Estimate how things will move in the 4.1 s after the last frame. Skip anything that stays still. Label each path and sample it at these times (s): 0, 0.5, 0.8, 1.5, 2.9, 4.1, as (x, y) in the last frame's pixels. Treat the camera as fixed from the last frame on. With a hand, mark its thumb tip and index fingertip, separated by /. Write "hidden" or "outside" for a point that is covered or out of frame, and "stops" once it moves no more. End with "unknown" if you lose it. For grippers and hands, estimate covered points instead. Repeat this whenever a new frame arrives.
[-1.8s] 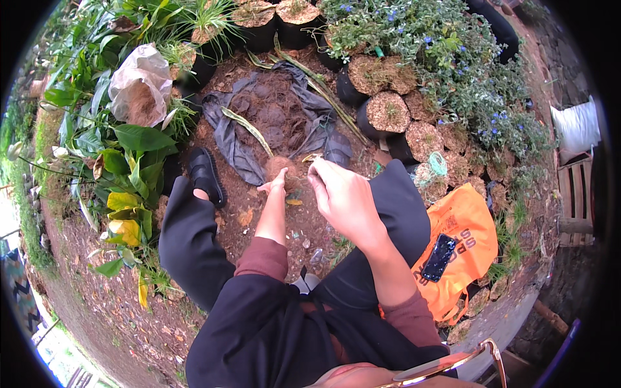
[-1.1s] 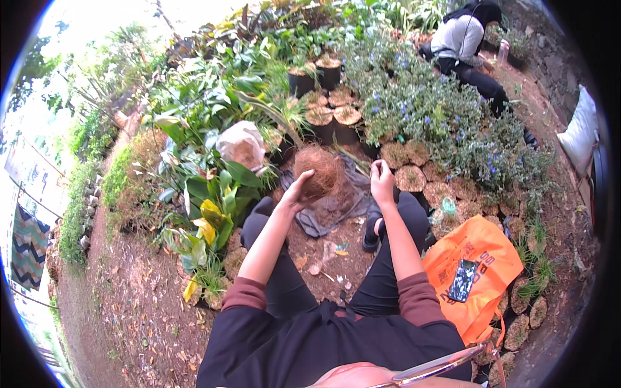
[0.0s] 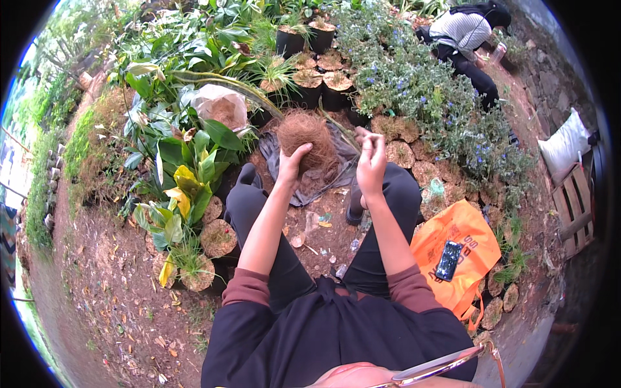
coconut fiber ball with long-leaf plant: (303, 137) (308, 138) (318, 143) (302, 140) (308, 143) (300, 145)
thin twine: (347, 136) (328, 127) (334, 125) (332, 136) (322, 124) (346, 132)
left hand: (309, 145)/(302, 133) (320, 151)/(300, 135) (325, 156)/(317, 138) (302, 141)/(305, 134) (293, 139)/(312, 134) (287, 137)/(303, 133)
right hand: (360, 140)/(357, 141) (330, 136)/(330, 136) (339, 129)/(336, 130) (341, 141)/(341, 141) (322, 135)/(321, 133) (363, 119)/(360, 121)

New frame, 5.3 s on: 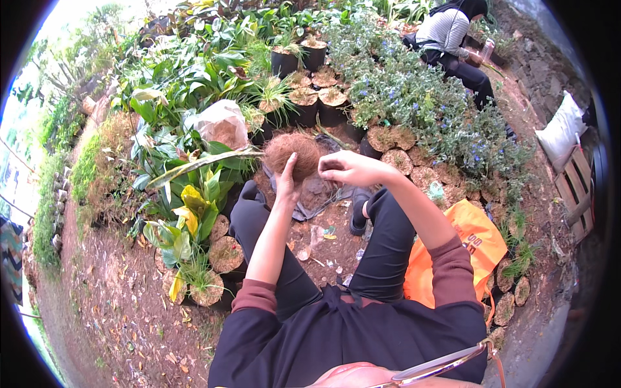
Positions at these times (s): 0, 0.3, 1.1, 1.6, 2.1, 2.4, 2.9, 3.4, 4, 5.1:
thin twine: (316, 169) (303, 153) (306, 180) (308, 197) (312, 159) (323, 127) (331, 123) (322, 141) (308, 183) (312, 151)
left hand: (292, 156)/(292, 150) (291, 156)/(292, 149) (292, 155)/(293, 148) (283, 152)/(284, 148) (288, 155)/(284, 149) (301, 160)/(294, 146) (302, 168)/(304, 155) (295, 164)/(302, 156) (302, 159)/(293, 149) (306, 161)/(302, 151)
right hand: (324, 174)/(326, 173) (304, 149)/(305, 153) (314, 177)/(313, 172) (318, 202)/(316, 204) (338, 168)/(335, 164) (345, 109)/(343, 105) (343, 106)/(342, 106) (327, 140)/(325, 142) (308, 185)/(306, 184) (315, 151)/(315, 148)

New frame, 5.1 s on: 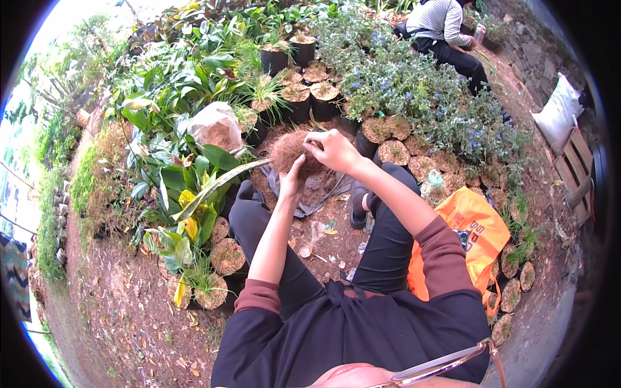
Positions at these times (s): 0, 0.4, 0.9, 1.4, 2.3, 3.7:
coconut fiber ball with long-leaf plant: (295, 153) (297, 154) (309, 156) (316, 158) (295, 155) (236, 128)
thin twine: (305, 147) (309, 142) (322, 124) (324, 130) (305, 197) hidden
left hand: (300, 158)/(295, 148) (306, 160)/(300, 147) (315, 165)/(308, 149) (314, 168)/(310, 152) (295, 158)/(292, 152) (245, 128)/(227, 116)
right hand: (307, 147)/(307, 144) (311, 142)/(312, 138) (328, 116)/(327, 113) (330, 126)/(330, 126) (310, 206)/(307, 200) (366, 156)/(367, 143)

